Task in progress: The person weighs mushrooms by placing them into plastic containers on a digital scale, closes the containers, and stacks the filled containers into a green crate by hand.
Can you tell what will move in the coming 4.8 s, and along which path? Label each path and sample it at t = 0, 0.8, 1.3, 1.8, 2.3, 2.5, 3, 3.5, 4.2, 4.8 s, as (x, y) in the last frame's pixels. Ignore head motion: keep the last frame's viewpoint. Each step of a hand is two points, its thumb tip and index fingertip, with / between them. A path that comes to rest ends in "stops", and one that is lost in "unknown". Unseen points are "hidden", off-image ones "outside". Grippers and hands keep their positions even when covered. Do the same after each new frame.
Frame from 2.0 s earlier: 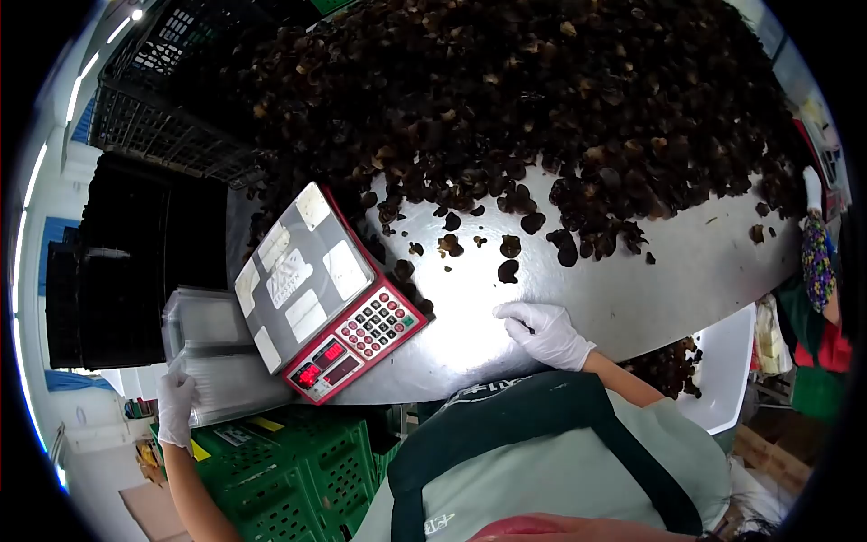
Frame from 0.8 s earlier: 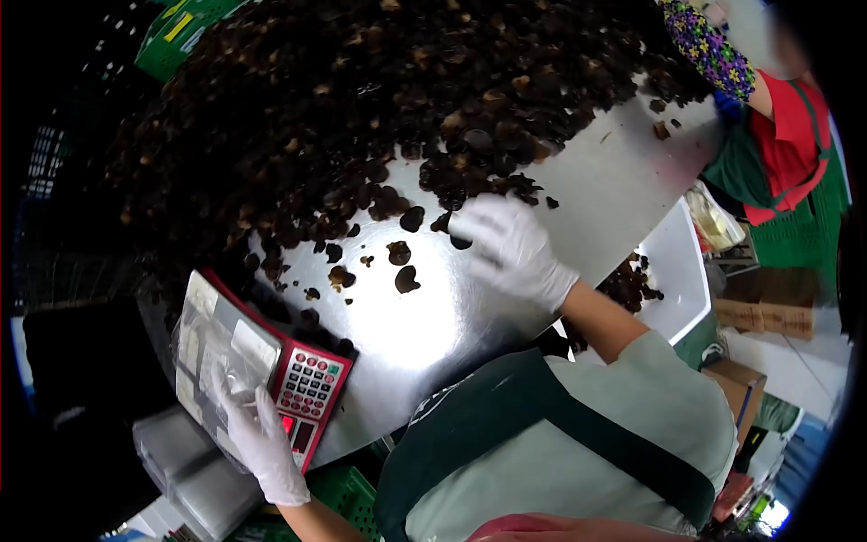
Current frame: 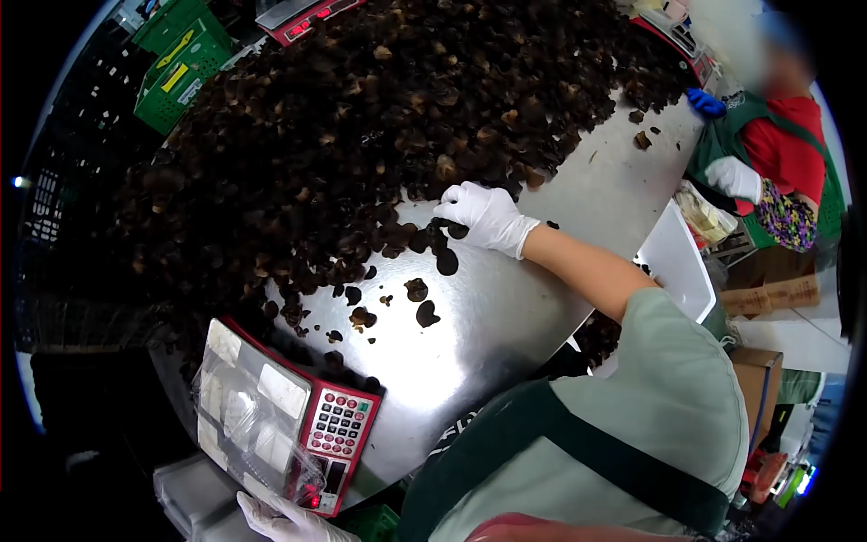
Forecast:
clear plastic clamshell container: (255, 417) (243, 391) (252, 397) (254, 399) (252, 396) (256, 397) (240, 383) (253, 386) stops
handful of dark mushrooms: (454, 221) (254, 446) (268, 422) (268, 422) (268, 422) (268, 422) (268, 422) hidden hidden hidden
handful of dark mushrooms: hidden hidden hidden hidden (320, 227) (292, 268) (240, 433) (252, 415) stops
left hand: (265, 494)/(237, 495) (289, 463)/(241, 475) (293, 450)/(248, 456) (298, 453)/(254, 457) (273, 472)/(240, 472) (275, 471)/(242, 467) (268, 455)/(216, 449) (209, 481)/(189, 466) (201, 442)/(180, 424) (222, 453)/(193, 440)
right hand: (448, 230)/(439, 213) (278, 473)/(246, 432) (398, 275)/(389, 262) (308, 254)/(272, 232) (291, 208)/(280, 211) (251, 246)/(241, 259) (260, 451)/(215, 432) (214, 418)/(204, 426) (277, 388)/(241, 380) (235, 376)/(219, 370)

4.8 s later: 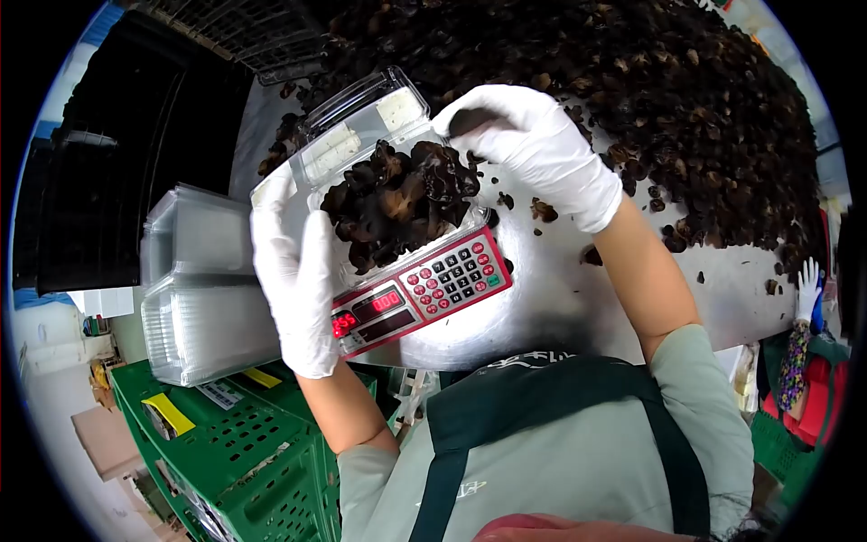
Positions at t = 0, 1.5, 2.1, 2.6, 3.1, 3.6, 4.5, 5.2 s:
clear plastic clamshell container: (390, 176) (390, 176) (387, 180) (393, 192) (388, 196) (391, 195) (281, 534) hidden
handful of dark mushrooms: (400, 201) (400, 201) (400, 201) (400, 201) (385, 196) (388, 193) outside hidden
left hand: (321, 214)/(289, 175) (284, 130)/(266, 117) (305, 139)/(279, 117) (314, 258)/(310, 218) (344, 277)/(316, 233) (351, 267)/(320, 233) outside outside
right hand: (462, 146)/(442, 126) (459, 110)/(435, 107) (482, 180)/(467, 173) (534, 148)/(496, 132) (480, 217)/(449, 188) (475, 194)/(451, 169) (371, 504)/(310, 439) (496, 287)/(470, 275)

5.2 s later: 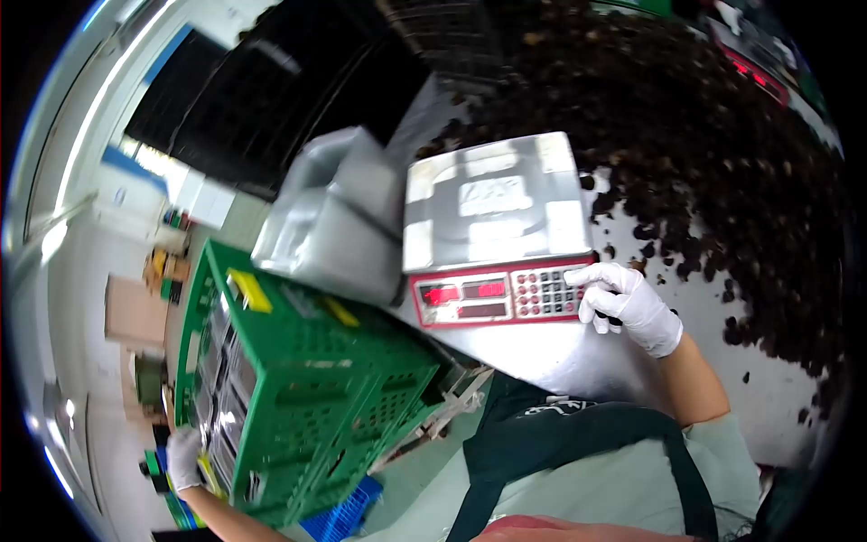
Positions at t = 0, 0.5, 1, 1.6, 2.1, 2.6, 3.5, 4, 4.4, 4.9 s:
clear plastic clamshell container: hidden hidden hidden hidden hidden hidden hidden hidden (350, 211) (531, 198)
clump of dark mushrooms: hidden hidden hidden hidden hidden hidden hidden (692, 321) (695, 299) (690, 310)
left hand: (197, 433)/(196, 434) (465, 113)/(444, 114) (560, 113)/(570, 132) (632, 134)/(625, 131) (533, 139)/(524, 117) (674, 167)/(679, 139) (666, 326)/(670, 235) (310, 228)/(300, 221) (294, 207)/(278, 209) (524, 247)/(521, 225)
right hand: (589, 293)/(571, 281) (601, 145)/(581, 117) (621, 166)/(608, 132) (722, 201)/(728, 185) (693, 228)/(697, 197) (703, 234)/(714, 195) (687, 292)/(695, 266) (706, 291)/(697, 283) (684, 301)/(689, 280) (695, 300)/(690, 288)

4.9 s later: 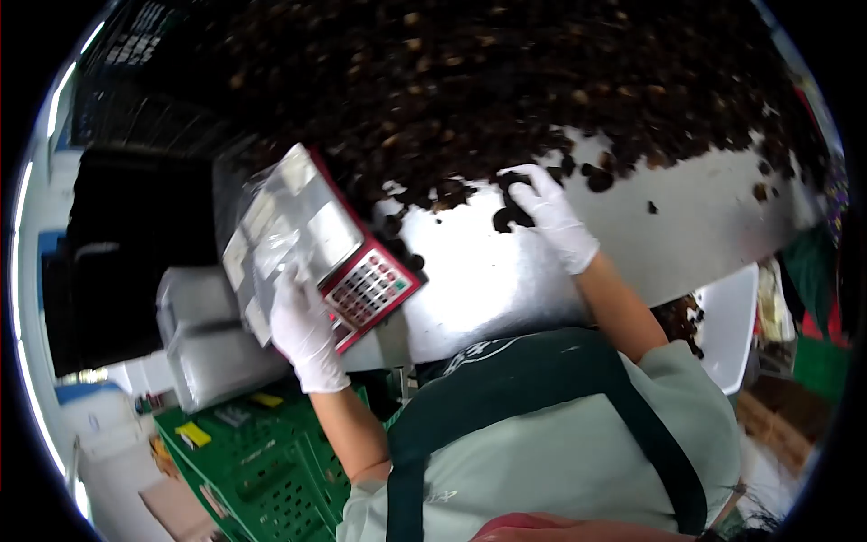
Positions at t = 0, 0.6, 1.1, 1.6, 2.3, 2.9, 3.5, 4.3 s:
clump of dark mushrooms: (513, 201) (460, 256) (450, 256) (452, 249) (458, 262) (469, 259) hidden hidden
left hand: (306, 276)/(293, 260) (463, 258)/(447, 219) (442, 257)/(435, 237) (446, 249)/(444, 238) (433, 247)/(443, 236) (440, 251)/(443, 233) (408, 306)/(403, 290) (295, 309)/(286, 287)
right hand: (511, 187)/(500, 179) (456, 223)/(443, 230) (442, 250)/(437, 240) (453, 244)/(450, 241) (456, 264)/(446, 239) (496, 208)/(471, 244) (444, 136)/(421, 106) (357, 66)/(355, 82)

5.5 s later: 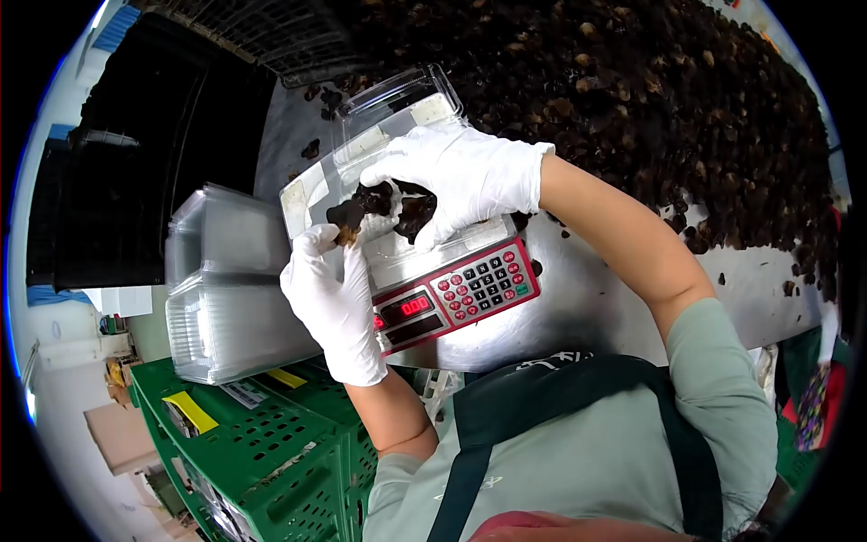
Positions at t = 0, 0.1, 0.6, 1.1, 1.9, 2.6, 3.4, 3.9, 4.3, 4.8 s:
handful of dark mushrooms: (393, 207) (401, 204) (426, 202) stops
left hand: (355, 244)/(334, 232) (354, 248)/(335, 239) (365, 243)/(349, 231) (422, 227)/(406, 182) (420, 221)/(381, 173) (427, 243)/(339, 195) (263, 225)/(229, 200) (341, 151)/(329, 114) (387, 165)/(397, 130) (384, 189)/(383, 158)
right hand: (421, 232)/(374, 176) (420, 235)/(367, 172) (704, 272)/(700, 271) (703, 242)/(699, 218) (588, 83)/(590, 83) (394, 201)/(384, 173) (574, 108)/(557, 92) (617, 178)/(604, 163) (424, 143)/(420, 130) (421, 161)/(416, 145)

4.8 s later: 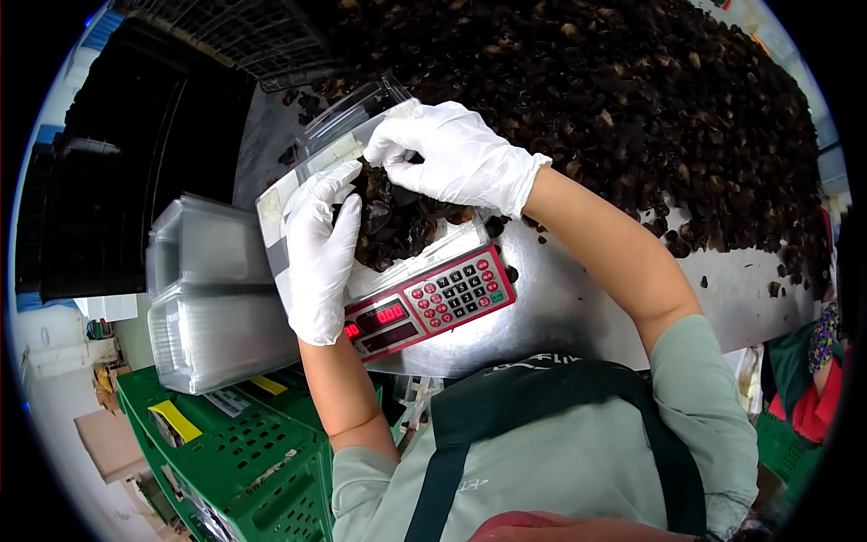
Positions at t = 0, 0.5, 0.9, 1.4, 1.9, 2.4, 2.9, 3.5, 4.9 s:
handful of dark mushrooms: (400, 217) (400, 217) (400, 217) (400, 217) (400, 217) (400, 217) (395, 203) (409, 199) (388, 218)
left hand: (355, 199)/(354, 167) (335, 213)/(324, 184) (317, 216)/(306, 194) (330, 223)/(327, 204) (339, 192)/(337, 169) (356, 161)/(362, 134) (377, 215)/(364, 181) (371, 199)/(366, 187) (239, 246)/(233, 226)
right hand: (391, 171)/(387, 153) (387, 190)/(379, 181) (387, 175)/(388, 172) (376, 167)/(371, 164) (643, 168)/(635, 145) (742, 323)/(748, 300) (426, 207)/(415, 194) (462, 225)/(461, 221) (604, 213)/(597, 172)

